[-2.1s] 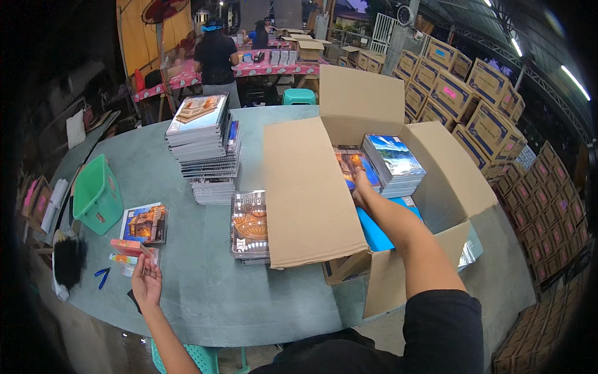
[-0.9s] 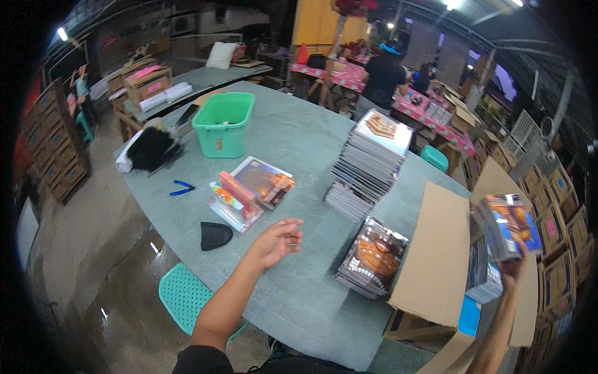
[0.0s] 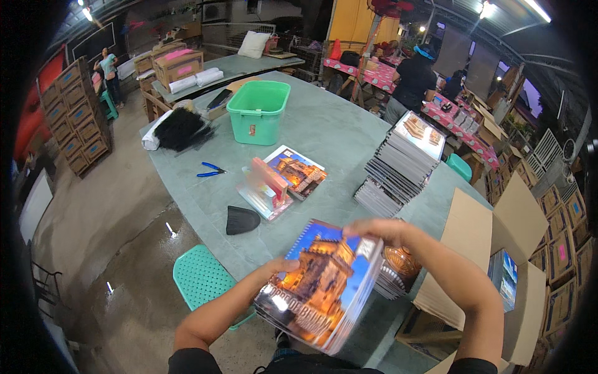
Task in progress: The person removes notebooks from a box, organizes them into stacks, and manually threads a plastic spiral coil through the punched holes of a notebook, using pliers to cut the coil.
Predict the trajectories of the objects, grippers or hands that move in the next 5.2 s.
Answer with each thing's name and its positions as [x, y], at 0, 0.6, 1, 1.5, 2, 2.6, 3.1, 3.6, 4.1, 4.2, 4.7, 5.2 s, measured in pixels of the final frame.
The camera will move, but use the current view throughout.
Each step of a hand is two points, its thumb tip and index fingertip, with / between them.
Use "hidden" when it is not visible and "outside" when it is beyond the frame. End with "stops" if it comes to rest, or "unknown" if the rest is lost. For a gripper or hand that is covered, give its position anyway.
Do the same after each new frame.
notebook stack with orange building cover: [320, 283] [302, 145] [296, 164] [314, 165] stops
open cardboard box: [484, 290] [484, 290] [478, 289] [477, 299] [470, 300] stops
notebook stack with blue waterfall cover: [503, 278] [503, 278] [503, 278] [503, 278] [503, 278] [501, 277] [513, 267] stops
left hand: [299, 265]/[314, 264] [299, 140]/[292, 143] [285, 157]/[275, 162] [508, 214]/[516, 199] [512, 244]/[510, 240] [482, 278]/[470, 286] [477, 282]/[468, 288] [485, 283]/[478, 275] [508, 270]/[503, 277] [509, 269]/[503, 276] [505, 270]/[501, 274] [489, 275]/[489, 272]
right hand: [348, 233]/[345, 236] [485, 357]/[489, 338] [476, 361]/[484, 348] [467, 364]/[474, 358] [501, 318]/[504, 309] [490, 295]/[489, 292] [504, 292]/[507, 284] [506, 293]/[519, 272] [510, 291]/[524, 272] [510, 291]/[522, 275] [506, 291]/[509, 284] [498, 298]/[505, 289]

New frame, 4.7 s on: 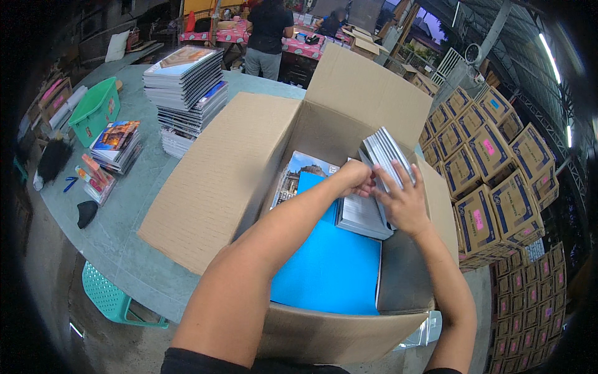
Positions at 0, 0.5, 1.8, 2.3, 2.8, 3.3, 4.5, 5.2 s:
open cardboard box: [338, 223] [338, 223] [338, 223] [338, 223] [338, 223] [338, 223] [338, 223] [327, 237]
notebook stack with blue waterfall cover: [389, 164] [387, 164] [383, 177] [376, 169] [377, 183] [385, 122] [110, 133] [114, 127]
left hand: [376, 171]/[375, 178] [357, 185]/[358, 181] [347, 181]/[342, 187] [357, 163]/[355, 176] [378, 176]/[371, 183] [374, 97]/[377, 105] [110, 136]/[117, 137] [171, 93]/[189, 67]
right hand: [381, 199]/[381, 188] [376, 211]/[382, 196] [364, 212]/[362, 208] [374, 207]/[372, 196] [433, 194]/[430, 179] [447, 257]/[449, 254] [395, 265]/[403, 273] [405, 287]/[404, 304]

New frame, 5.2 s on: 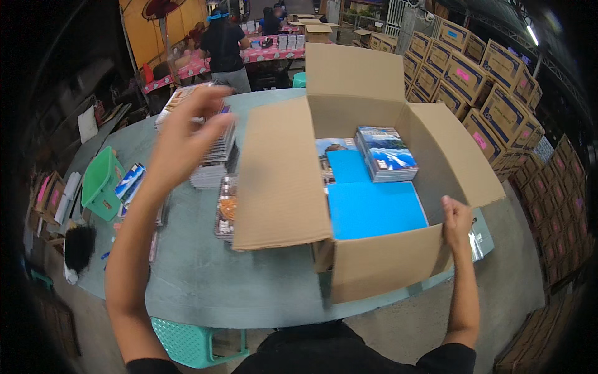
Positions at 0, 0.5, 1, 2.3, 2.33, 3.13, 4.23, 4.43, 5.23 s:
open cardboard box: [369, 192] [378, 178] [377, 177] [375, 177] [375, 177] [372, 179] [317, 169] stops
notebook stack with blue waterfall cover: [386, 153] [380, 152] [381, 153] [387, 150] [387, 150] [386, 149] [377, 143] [260, 260] [124, 244]
left hand: [227, 117]/[228, 95] [369, 149]/[356, 159] [374, 149]/[362, 163] [381, 147]/[380, 156] [380, 148]/[379, 156] [373, 132]/[369, 147] [342, 165]/[346, 148] [221, 295]/[240, 260] [125, 282]/[144, 273]
right hand: [444, 199]/[449, 215] [426, 221]/[438, 229] [420, 221]/[435, 228] [426, 220]/[436, 230] [425, 221]/[436, 230] [423, 224]/[437, 231] [455, 143]/[403, 149] [363, 182]/[304, 184] [150, 227]/[155, 220]

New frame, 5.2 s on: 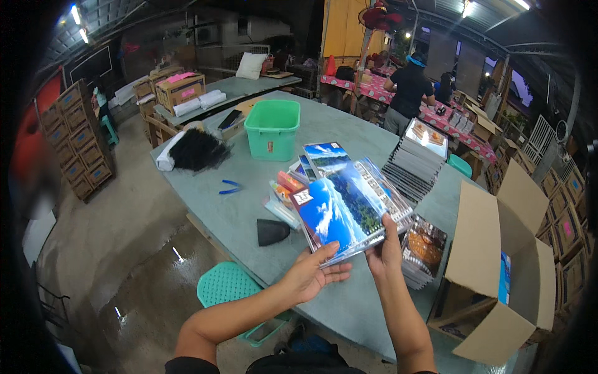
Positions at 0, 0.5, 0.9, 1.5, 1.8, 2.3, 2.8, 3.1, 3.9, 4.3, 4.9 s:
open cardboard box: [495, 276] [495, 276] [495, 276] [495, 276] [495, 276] [495, 276] [495, 276] [495, 276] [494, 274] [493, 271] [476, 254]
notebook stack with blue waterfall cover: [348, 210] [351, 191] [340, 142] [326, 157] stops
spiral notebook stack with brown cover: [422, 251] [422, 251] [422, 251] [422, 251] [422, 251] [422, 251] [422, 251] [422, 251] [422, 251] [420, 253] [403, 260]
left hand: [331, 243]/[339, 246] [315, 180]/[319, 179] [311, 122]/[310, 128] [241, 192]/[236, 192] [233, 210]/[226, 202] [232, 206]/[229, 194] [247, 223]/[249, 215] [243, 221]/[245, 214] [281, 235]/[284, 233] [290, 251]/[292, 248] [267, 250]/[270, 248]
right hand: [386, 217]/[378, 211] [396, 213]/[378, 211] [359, 157]/[349, 163] [346, 167]/[337, 189] [355, 222]/[348, 235] [358, 247]/[359, 250] [369, 259]/[378, 258] [428, 254]/[437, 253] [461, 262]/[446, 258] [454, 253]/[440, 249] [444, 278]/[433, 278]

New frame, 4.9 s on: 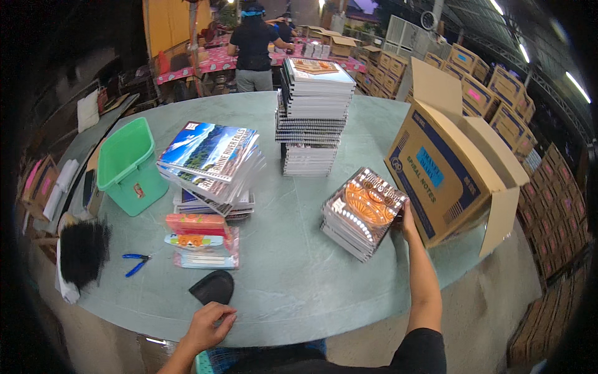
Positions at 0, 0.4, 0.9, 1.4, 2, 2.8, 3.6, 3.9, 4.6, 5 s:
spiral notebook stack with brown cover: [364, 212] [349, 222] [343, 221] [351, 220] [345, 228] [336, 225] stops
left hand: [234, 318]/[233, 313] [182, 314]/[182, 310] [306, 271]/[298, 251] [351, 253]/[349, 248] [343, 265]/[345, 261] [287, 209]/[291, 209] [156, 259]/[154, 250] [177, 293]/[176, 284] [200, 244]/[201, 234] [207, 245]/[209, 239]
right hand: [409, 199]/[394, 204] [402, 245]/[390, 255] [397, 203]/[376, 212] [386, 180]/[371, 185] [398, 203]/[382, 204] [400, 234]/[374, 231] [338, 293]/[354, 282] [338, 298]/[355, 284] [331, 306]/[344, 291] [259, 274]/[254, 266]

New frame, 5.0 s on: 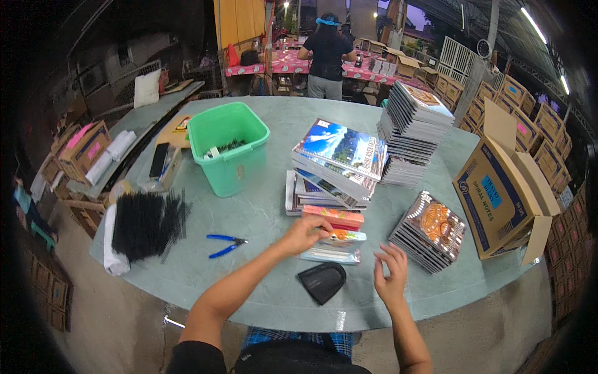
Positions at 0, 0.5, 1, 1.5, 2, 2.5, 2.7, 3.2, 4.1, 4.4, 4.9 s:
thin bundle of unbound punched notebooks: hidden [349, 150] [348, 147] [344, 172] [338, 217] [351, 231] [343, 231] [341, 225] [344, 224] stops
black plastic spiral coil: hidden hidden hidden hidden hidden hidden hidden [183, 221] [286, 235] [291, 226] [289, 219]
left hand: [326, 235]/[329, 230] [284, 250]/[285, 245] [286, 216]/[282, 201] [313, 176]/[305, 154] [297, 209]/[295, 198] [270, 217]/[272, 211] [195, 226]/[191, 225] [187, 226]/[189, 231] [294, 239]/[295, 230] [295, 230]/[294, 228] [287, 221]/[283, 212]
right hand: [378, 263]/[377, 256] [308, 172]/[306, 153] [316, 147]/[307, 130] [388, 195]/[402, 178] [377, 228]/[385, 211] [396, 214]/[393, 222] [394, 213]/[385, 223] [345, 230]/[349, 220] [321, 234]/[317, 225] [309, 227]/[309, 220] [301, 222]/[302, 216]

